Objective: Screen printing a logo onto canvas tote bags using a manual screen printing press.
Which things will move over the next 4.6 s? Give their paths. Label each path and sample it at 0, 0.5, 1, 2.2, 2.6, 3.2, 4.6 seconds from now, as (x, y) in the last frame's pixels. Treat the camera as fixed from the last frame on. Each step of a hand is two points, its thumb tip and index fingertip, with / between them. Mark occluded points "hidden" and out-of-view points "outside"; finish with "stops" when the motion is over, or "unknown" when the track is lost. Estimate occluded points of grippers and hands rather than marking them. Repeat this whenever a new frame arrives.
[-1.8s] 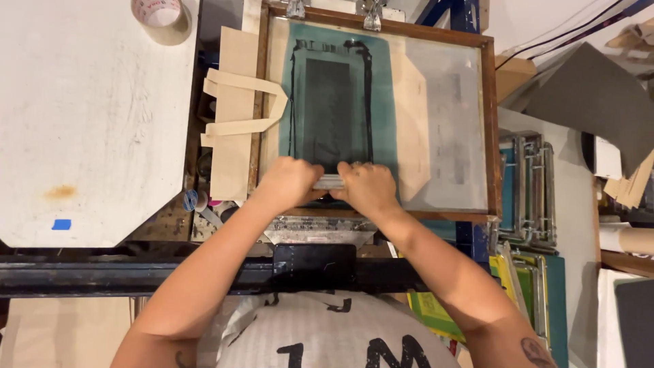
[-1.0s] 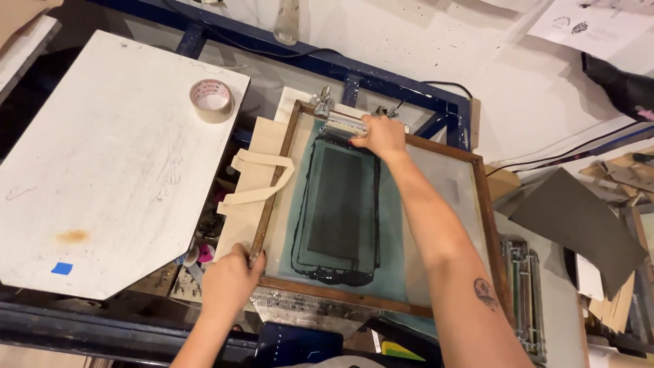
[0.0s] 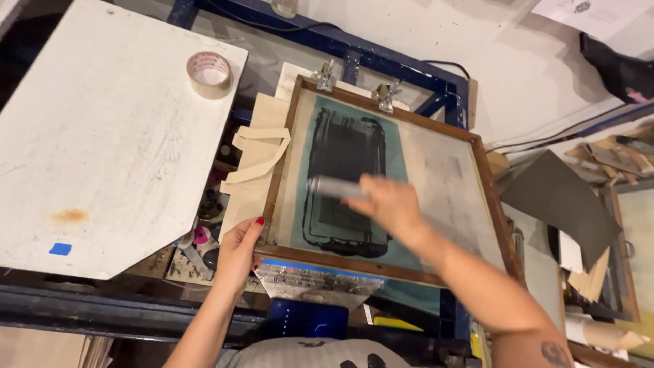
metal squeegee: (339, 188) (360, 136) (353, 99) (346, 98) stops
wooden-framed printing screen: (380, 184) (374, 185) (381, 186) (440, 158) (454, 152) (395, 190) (411, 197)
beige canvas tote bag: (312, 179) (312, 179) (312, 179) (329, 197) (335, 194) (7, 346) outside
left hand: (259, 222)/(269, 225) (260, 228)/(269, 223) (264, 231)/(268, 228) (257, 185)/(231, 171) (273, 182)/(254, 165) outside outside
right hand: (347, 204)/(365, 195) (371, 154)/(382, 145) (348, 97)/(350, 91) (432, 200)/(464, 154) (440, 190)/(470, 142) (376, 268)/(351, 260) (112, 27)/(112, 22)

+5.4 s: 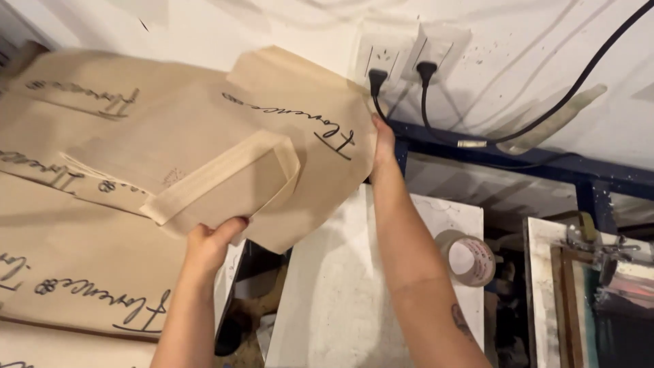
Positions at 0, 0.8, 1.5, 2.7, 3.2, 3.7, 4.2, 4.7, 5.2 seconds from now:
beige canvas tote bag: (245, 153) (292, 185) (290, 172) (321, 175) (319, 165) (322, 166) (325, 162) (342, 173) (342, 173)
left hand: (256, 216)/(244, 220) (296, 245)/(293, 236) (251, 218)/(234, 204) (284, 211)/(264, 196) (276, 198)/(254, 179) (301, 208)/(295, 212) (303, 207)/(296, 207) outside/(295, 363) outside
right hand: (366, 121)/(355, 126) (401, 172)/(394, 171) (393, 160)/(394, 150) (409, 147)/(415, 145) (404, 140)/(408, 140) (404, 133)/(413, 134) (403, 148)/(409, 151) (384, 335)/(389, 310) outside

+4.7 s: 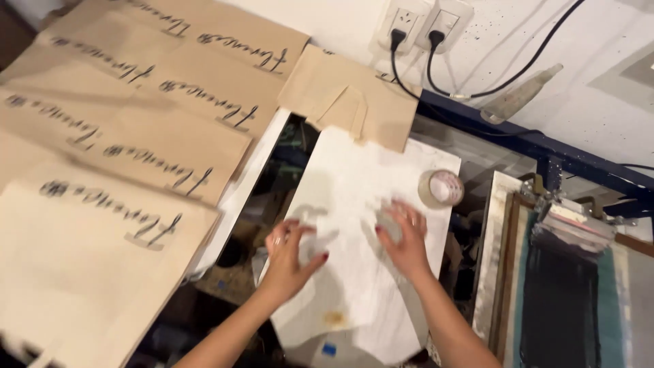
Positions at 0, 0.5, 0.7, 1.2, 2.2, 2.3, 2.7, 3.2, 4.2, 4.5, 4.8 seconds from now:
wooden-framed printing screen: (582, 296) (582, 296) (582, 296) (582, 296) (582, 296) (582, 296) (582, 296) (566, 287) outside outside outside
beige canvas tote bag: hidden hidden hidden outside outside outside outside outside (435, 288) (462, 273) (492, 258)
left hand: (324, 253)/(311, 228) outside outside outside outside outside outside outside outside outside unknown
right hand: (379, 224)/(386, 206) outside/(328, 367) outside outside outside outside outside outside (563, 315)/(547, 300) (585, 297)/(579, 291) (604, 299)/(602, 295)

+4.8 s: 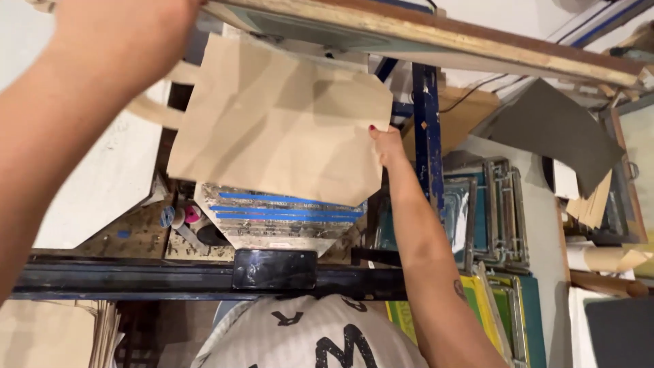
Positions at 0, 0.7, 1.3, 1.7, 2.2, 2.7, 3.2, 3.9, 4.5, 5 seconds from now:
wooden-framed printing screen: (423, 37) (409, 40) (412, 37) (470, 64) (462, 61) (441, 52) (414, 49) (399, 55) (354, 121) (343, 126)
beige canvas tote bag: (281, 123) (279, 118) (291, 121) (288, 132) (289, 135) (289, 139) (290, 134) (289, 136) (285, 128) (285, 128)
right hand: (364, 124)/(370, 124) (444, 77)/(480, 41) (428, 74)/(475, 34) (425, 79)/(482, 49) (427, 80)/(478, 49) (426, 79)/(475, 48) (426, 78)/(474, 47) (451, 91)/(465, 60) (398, 207)/(389, 200) (344, 169)/(352, 133)

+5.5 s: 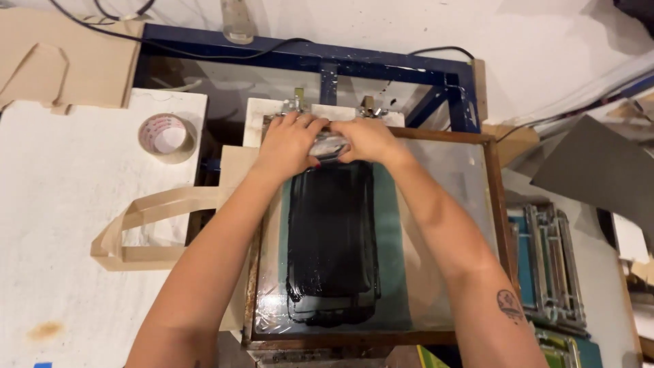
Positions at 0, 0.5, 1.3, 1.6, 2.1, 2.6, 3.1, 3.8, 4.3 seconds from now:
metal squeegee: (329, 146) (334, 159) (337, 298) (334, 282) (326, 143) (324, 125) (326, 291) (333, 131) (334, 126)
wooden-framed printing screen: (380, 230) (380, 230) (380, 230) (380, 230) (372, 225) (378, 231) (383, 239) (374, 234) (370, 264)
left hand: (314, 163)/(321, 128) (325, 166)/(325, 157) (317, 300)/(317, 297) (326, 294)/(323, 272) (263, 325)/(239, 344) (252, 321)/(245, 348) (249, 329)/(255, 327) (262, 330)/(256, 320) (221, 357)/(249, 330)
right hand: (341, 161)/(335, 132) (331, 167)/(343, 154) (336, 301)/(348, 287) (327, 291)/(346, 267) (333, 160)/(351, 142) (328, 141)/(341, 132) (336, 300)/(349, 277) (328, 136)/(331, 124) (356, 281)/(345, 231)

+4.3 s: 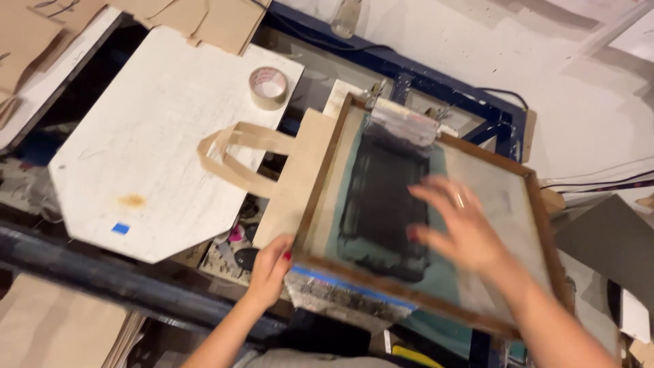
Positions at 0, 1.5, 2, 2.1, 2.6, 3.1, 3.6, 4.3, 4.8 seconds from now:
wooden-framed printing screen: (429, 215) (466, 193) (431, 220) (427, 222) (426, 198) stops
beige canvas tote bag: (342, 194) (129, 364) outside outside outside (93, 202) (61, 124) (69, 31) (152, 48)
left hand: (287, 253)/(302, 250) outside/(40, 341) unknown
right hand: (412, 227)/(411, 189) (459, 269)/(467, 256) (373, 308)/(372, 278) (348, 312)/(349, 279) (91, 235)/(84, 214) (146, 116)/(139, 101) (207, 85)/(222, 60) (219, 23)/(216, 23) (239, 34)/(240, 34)

